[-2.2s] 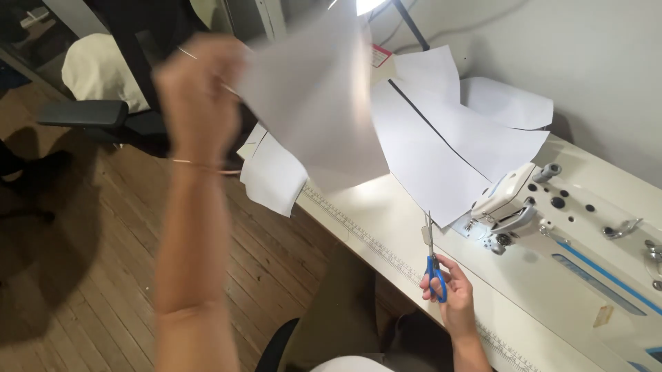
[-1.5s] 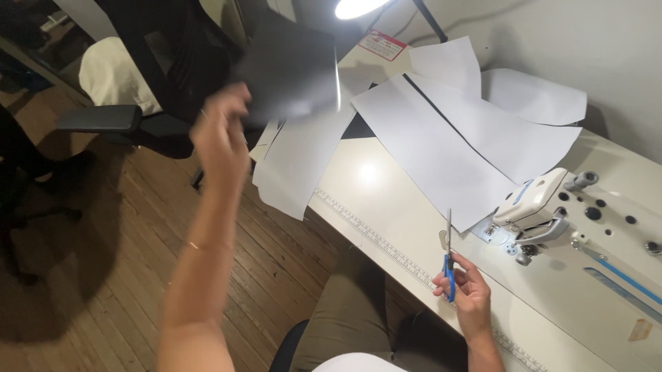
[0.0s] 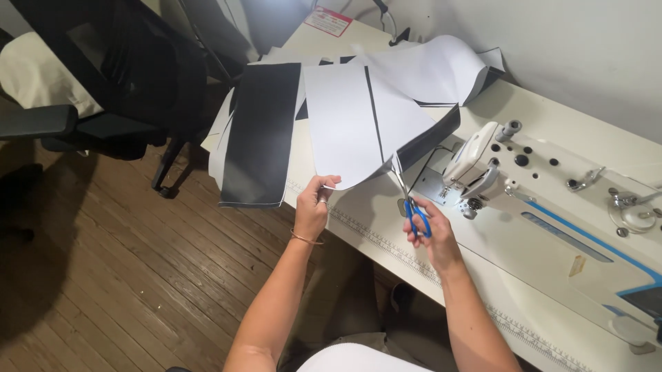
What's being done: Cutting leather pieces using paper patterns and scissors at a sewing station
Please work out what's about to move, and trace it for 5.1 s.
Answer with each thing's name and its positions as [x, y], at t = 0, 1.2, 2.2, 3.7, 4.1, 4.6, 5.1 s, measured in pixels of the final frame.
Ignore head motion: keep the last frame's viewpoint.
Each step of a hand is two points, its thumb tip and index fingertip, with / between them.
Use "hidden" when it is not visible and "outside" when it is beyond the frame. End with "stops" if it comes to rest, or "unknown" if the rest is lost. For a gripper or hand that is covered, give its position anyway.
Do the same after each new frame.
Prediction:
blue-handled scissors: [409, 203] [404, 211] [408, 221] [427, 246] [408, 192] [415, 218] [412, 216]
white leather panel with black underside: [341, 124] [267, 144] [255, 134] stops
white leather panel with black underside: [398, 116] [398, 116] [398, 116] [362, 130] [338, 146] [314, 123] [242, 130]
left hand: [327, 190]/[333, 190] [234, 196]/[237, 186] [218, 190]/[229, 171] [359, 190]/[367, 190] [332, 202]/[336, 199] [301, 93]/[299, 107] [193, 184]/[202, 190]
right hand: [415, 214]/[410, 201] [399, 229]/[406, 207] [407, 240]/[410, 216] [432, 258]/[426, 242] [413, 205]/[408, 190] [410, 233]/[417, 209] [408, 232]/[414, 210]

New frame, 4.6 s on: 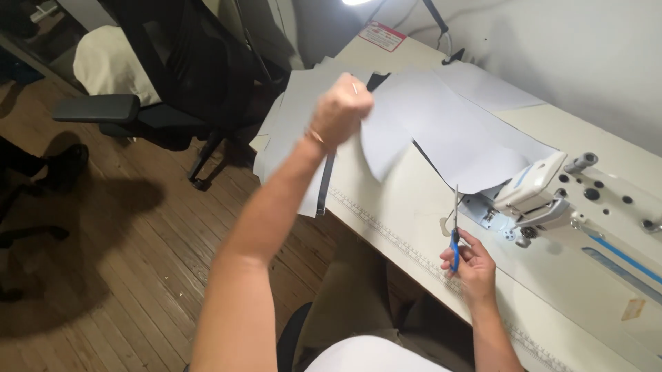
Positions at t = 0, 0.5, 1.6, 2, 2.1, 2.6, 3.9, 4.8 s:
blue-handled scissors: [455, 236] [452, 234] [447, 233] [448, 230] [446, 229] [379, 221] [396, 234] [444, 229]
white leather panel with black underside: [386, 132] [295, 131] [306, 134] [310, 146] [308, 146] [303, 139] [311, 141] [311, 141]
white leather panel with black underside: [465, 134] [465, 134] [465, 134] [465, 134] [465, 134] [465, 134] [465, 134] [443, 129]
left hand: [359, 101]/[356, 115] [237, 179]/[246, 185] [289, 184]/[297, 191] [284, 201]/[289, 206] [270, 200]/[276, 207] [269, 221]/[275, 207] [337, 233]/[344, 246] [464, 188]/[477, 175]
right hand: [448, 250]/[458, 227] [446, 249]/[455, 228] [445, 248]/[449, 227] [445, 244]/[448, 224] [444, 244]/[447, 224] [382, 238]/[382, 216] [397, 249]/[397, 229] [445, 254]/[439, 221]

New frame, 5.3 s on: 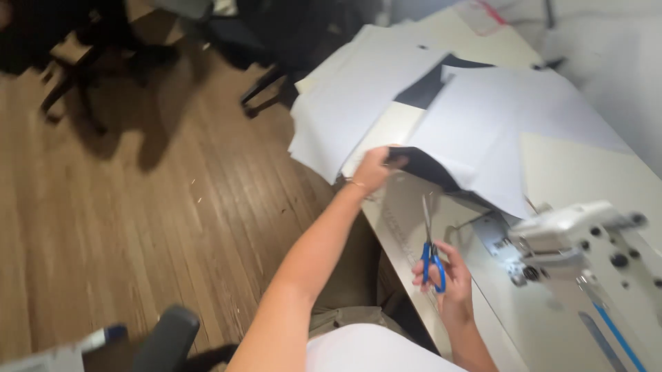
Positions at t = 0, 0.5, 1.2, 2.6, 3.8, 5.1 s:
blue-handled scissors: [430, 250] [423, 231] [427, 212] [442, 280] [431, 257] [512, 303]
white leather panel with black underside: [460, 124] [438, 127] [435, 126] [352, 101] stops
two-layer black and white leather panel: [504, 155] [504, 155] [504, 155] [504, 155] [443, 142] [436, 144]
left hand: [402, 161]/[407, 153] [382, 162]/[387, 162] [374, 172]/[378, 170] [286, 139]/[289, 125] [418, 201]/[418, 204] [253, 242]/[248, 215]
right hand: [432, 263]/[434, 241] [425, 252]/[425, 230] [419, 229]/[430, 214] [429, 290]/[442, 276] [423, 262]/[431, 252] [513, 321]/[517, 318]

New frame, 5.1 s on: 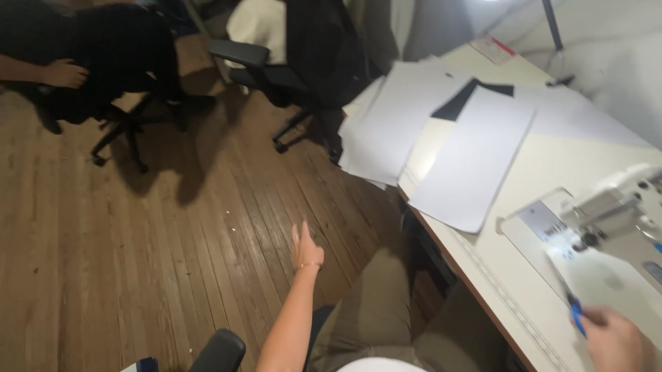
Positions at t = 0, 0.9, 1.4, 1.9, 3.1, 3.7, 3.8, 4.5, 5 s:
two-layer black and white leather panel: [476, 157] [389, 227] [250, 296] [209, 321] [205, 342] [210, 329] [216, 324] [287, 261] [330, 256]
left hand: [313, 248]/[308, 225] [278, 275]/[289, 268] [224, 310]/[228, 313] [177, 345]/[156, 323] [173, 349]/[165, 363] [163, 339]/[158, 349] [169, 332]/[160, 347] [266, 251]/[259, 262] [292, 236]/[295, 234]
right hand: [577, 319]/[580, 317] [334, 279]/[311, 271] [231, 346]/[226, 340] outside/[194, 361] [179, 322]/[173, 265] [193, 273]/[195, 222] [225, 246]/[220, 212] [329, 200]/[308, 201] [320, 232]/[319, 213]

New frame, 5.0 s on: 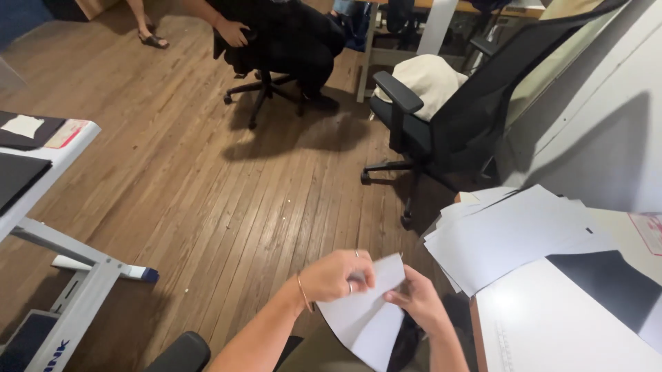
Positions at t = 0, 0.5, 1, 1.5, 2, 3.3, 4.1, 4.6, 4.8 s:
two-layer black and white leather panel: [367, 315] [382, 234] [474, 239] [528, 305] [533, 307] [558, 272] [581, 325] [566, 333] [550, 334]
left hand: [362, 281]/[368, 284] [335, 174]/[344, 165] [405, 185]/[423, 166] [456, 234]/[457, 230] [457, 235]/[457, 232] [475, 221]/[460, 208] [574, 229]/[589, 196] outside outside
right hand: [383, 293]/[389, 274] [437, 302]/[444, 294] [529, 320]/[541, 307] [616, 366]/[623, 362] [627, 371]/outside [531, 339]/[563, 333] [520, 367]/outside outside outside

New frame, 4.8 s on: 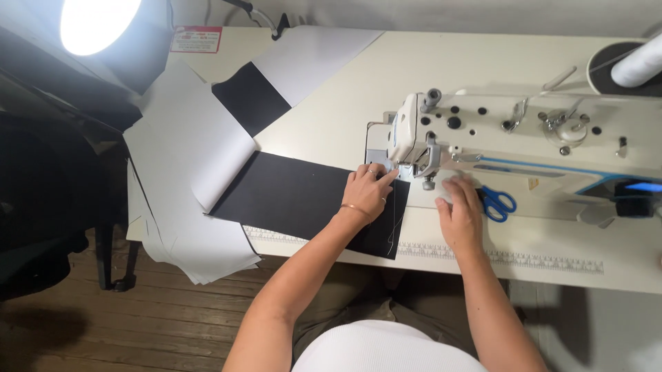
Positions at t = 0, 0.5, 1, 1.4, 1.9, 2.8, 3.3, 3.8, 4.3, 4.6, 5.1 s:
black and white leather panel: hidden hidden hidden hidden hidden hidden hidden hidden [220, 242] [187, 242] [187, 188]
white leather panel with black underside: hidden hidden hidden hidden hidden hidden [217, 244] [189, 232] [149, 215] [197, 231] [228, 173]
white leather panel with black underside: hidden hidden hidden hidden hidden hidden [203, 203] [179, 204] [149, 206] [199, 224] [233, 168]
white leather panel with black underside: [197, 236] [197, 236] [197, 236] [197, 236] [197, 236] [185, 246] [160, 184] [171, 219] [143, 192] [162, 195] [245, 150]
two-layer black and white leather panel: [295, 196] [304, 193] [305, 199] [297, 194] [283, 204] [203, 295] stops
left hand: [389, 190]/[396, 174] [377, 204]/[384, 187] [378, 216]/[384, 202] [371, 204]/[375, 189] [363, 209]/[367, 195] [218, 266]/[205, 267] [200, 277]/[196, 278] [188, 276]/[190, 271] [207, 270]/[209, 271] [168, 268]/[175, 264] [188, 247]/[178, 249]
right hand: [436, 197]/[441, 184] [427, 181]/[445, 171] [417, 171]/[431, 166] [391, 220]/[390, 198] [413, 148]/[424, 158] [273, 267]/[249, 263] [256, 217]/[255, 220] [226, 288]/[186, 266] [219, 233]/[206, 228] [222, 243]/[214, 234] [240, 200]/[232, 193]

